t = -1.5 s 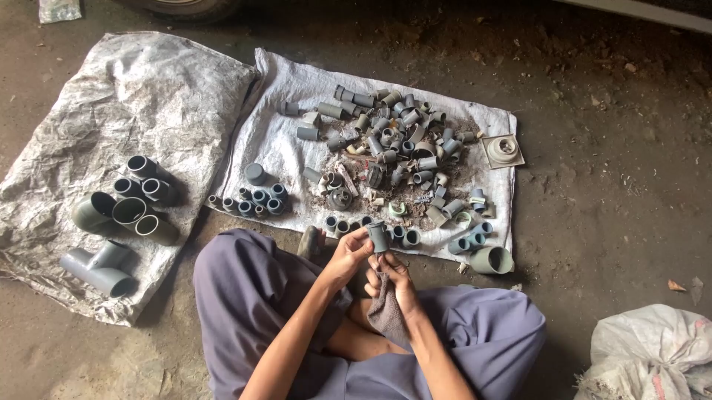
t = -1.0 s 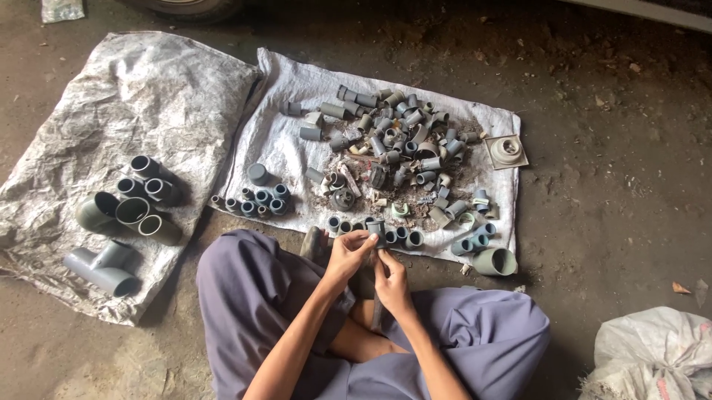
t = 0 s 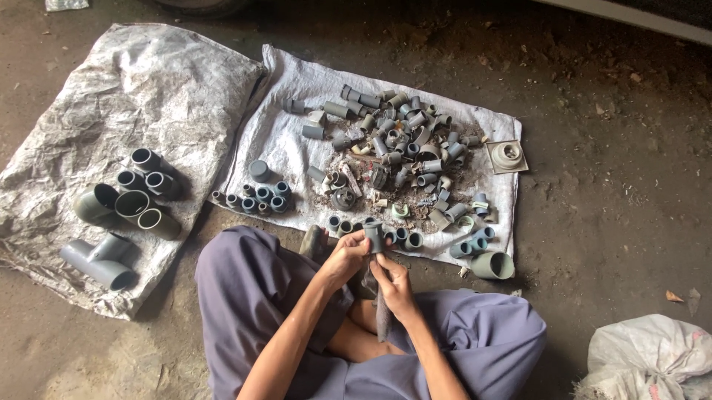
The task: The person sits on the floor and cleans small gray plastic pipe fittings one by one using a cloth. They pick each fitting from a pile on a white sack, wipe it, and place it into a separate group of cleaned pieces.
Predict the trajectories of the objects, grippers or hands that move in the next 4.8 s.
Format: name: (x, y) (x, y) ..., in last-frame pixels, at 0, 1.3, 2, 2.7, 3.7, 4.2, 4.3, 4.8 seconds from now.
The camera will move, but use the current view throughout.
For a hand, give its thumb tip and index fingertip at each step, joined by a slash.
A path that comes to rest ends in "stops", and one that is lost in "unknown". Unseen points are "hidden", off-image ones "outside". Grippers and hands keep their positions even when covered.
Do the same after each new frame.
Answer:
gray-brown wiping cloth: (382, 309) (376, 284) (384, 302) (383, 303) (380, 304) (375, 312) (379, 306) (368, 308)
left hand: (377, 234)/(383, 236) (380, 232)/(384, 228) (386, 240)/(384, 234) (383, 233)/(376, 228) (375, 235)/(372, 232) (372, 246)/(373, 249) (373, 240)/(375, 238) (373, 242)/(379, 250)
right hand: (372, 261)/(362, 263) (383, 254)/(377, 241) (385, 254)/(374, 251) (380, 252)/(375, 243) (376, 252)/(376, 246) (375, 266)/(378, 272) (378, 259)/(375, 259) (368, 262)/(366, 263)

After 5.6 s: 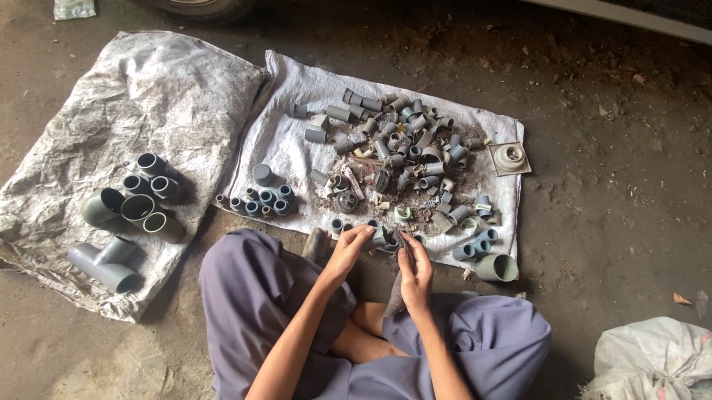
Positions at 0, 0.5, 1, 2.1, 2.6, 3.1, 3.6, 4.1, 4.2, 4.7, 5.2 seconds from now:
gray-brown wiping cloth: (396, 294) (391, 290) (388, 284) (391, 282) (383, 285) (381, 295) (381, 302) (372, 288) (370, 289) (378, 297) (375, 293)
left hand: (374, 226)/(381, 239) (383, 232)/(385, 235) (381, 238)/(381, 222) (388, 240)/(385, 216) (376, 235)/(372, 221) (380, 236)/(372, 222) (385, 241)/(385, 218) (382, 235)/(380, 229) (381, 238)/(381, 229) (385, 240)/(384, 229) (386, 242)/(387, 228)
right hand: (403, 247)/(404, 231) (396, 249)/(393, 239) (392, 248)/(396, 243) (399, 247)/(401, 245) (387, 250)/(387, 242) (388, 252)/(385, 245) (389, 259)/(386, 253) (384, 253)/(384, 245) (384, 254)/(385, 245) (392, 251)/(394, 242) (385, 257)/(384, 248)

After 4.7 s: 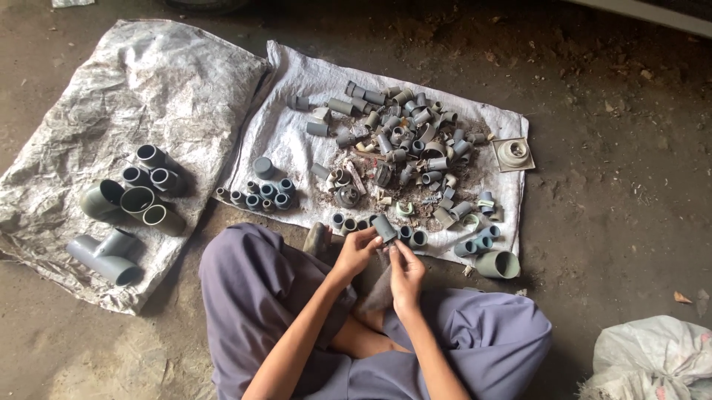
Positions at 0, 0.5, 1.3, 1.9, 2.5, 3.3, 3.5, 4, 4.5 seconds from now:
gray pipe coupling: (384, 229) (384, 230) (382, 229) (383, 229) (379, 227) (302, 195) (266, 167) (245, 189) hidden
gray-brown wiping cloth: (378, 293) (376, 290) (376, 295) (396, 264) (379, 291) (393, 282) (394, 280) (389, 280) (381, 290)
left hand: (387, 237)/(386, 225) (387, 239)/(389, 224) (383, 239)/(384, 224) (389, 238)/(391, 228) (379, 238)/(390, 229) (308, 197)/(309, 194) (269, 168)/(270, 172) (238, 180)/(238, 182) (258, 195)/(244, 202)
right hand: (393, 247)/(395, 239) (387, 254)/(385, 244) (384, 255)/(381, 249) (387, 248)/(390, 243) (396, 250)/(398, 259) (413, 239)/(405, 240) (412, 239)/(405, 241) (405, 239)/(398, 242) (397, 246)/(393, 250)

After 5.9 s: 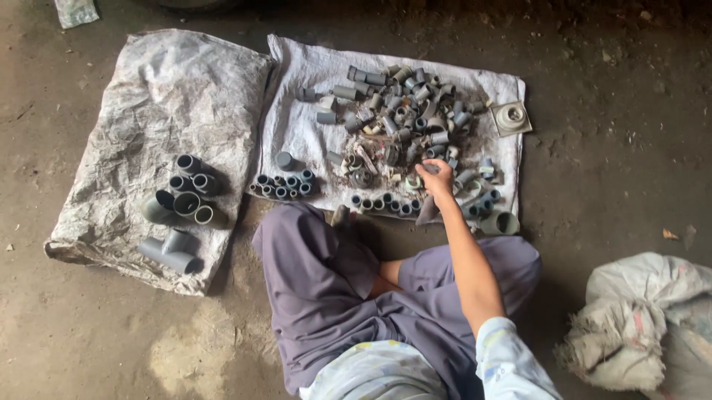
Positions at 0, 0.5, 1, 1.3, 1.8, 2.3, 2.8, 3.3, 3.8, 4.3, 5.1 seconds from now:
gray-brown wiping cloth: (428, 208) (420, 197) (417, 204) (435, 216) (430, 220) (420, 246) (418, 258) (414, 263) (420, 269) stops
small gray pipe adapter: hidden (419, 158) (426, 165) (445, 184) (416, 210) (395, 213) (399, 227) (397, 227) (403, 240) stops
right hand: (415, 166)/(423, 161) (408, 153)/(420, 158) (412, 156)/(418, 161) (433, 173)/(438, 175) (413, 217)/(421, 205) (418, 227)/(417, 219) (402, 239)/(406, 233) (409, 245)/(409, 246) (420, 241)/(422, 236) (414, 242)/(412, 236) (422, 245)/(424, 237)

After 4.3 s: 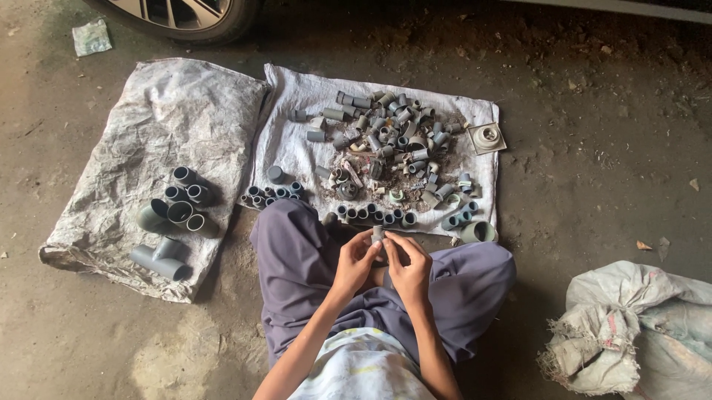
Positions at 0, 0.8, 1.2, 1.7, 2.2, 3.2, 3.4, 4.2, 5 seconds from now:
gray-brown wiping cloth: (395, 261) (395, 258) (393, 260) (389, 273) (416, 230) (396, 252) (395, 268) (388, 247) (386, 251)
small gray pipe adapter: (377, 238) (377, 236) (375, 234) (383, 238) (374, 214) (378, 223) (381, 230) (375, 218) (378, 230)
left hand: (382, 244)/(379, 229) (377, 240)/(377, 223) (377, 241)/(377, 223) (381, 239)/(384, 222) (381, 222)/(381, 205) (379, 229)/(380, 215) (379, 226)/(382, 213) (374, 218)/(377, 210) (374, 228)/(381, 222)
right hand: (387, 239)/(384, 233) (394, 241)/(396, 234) (383, 242)/(385, 232) (399, 245)/(398, 240) (408, 227)/(415, 216) (386, 236)/(387, 234) (396, 242)/(397, 239) (385, 225)/(386, 219) (389, 230)/(387, 227)

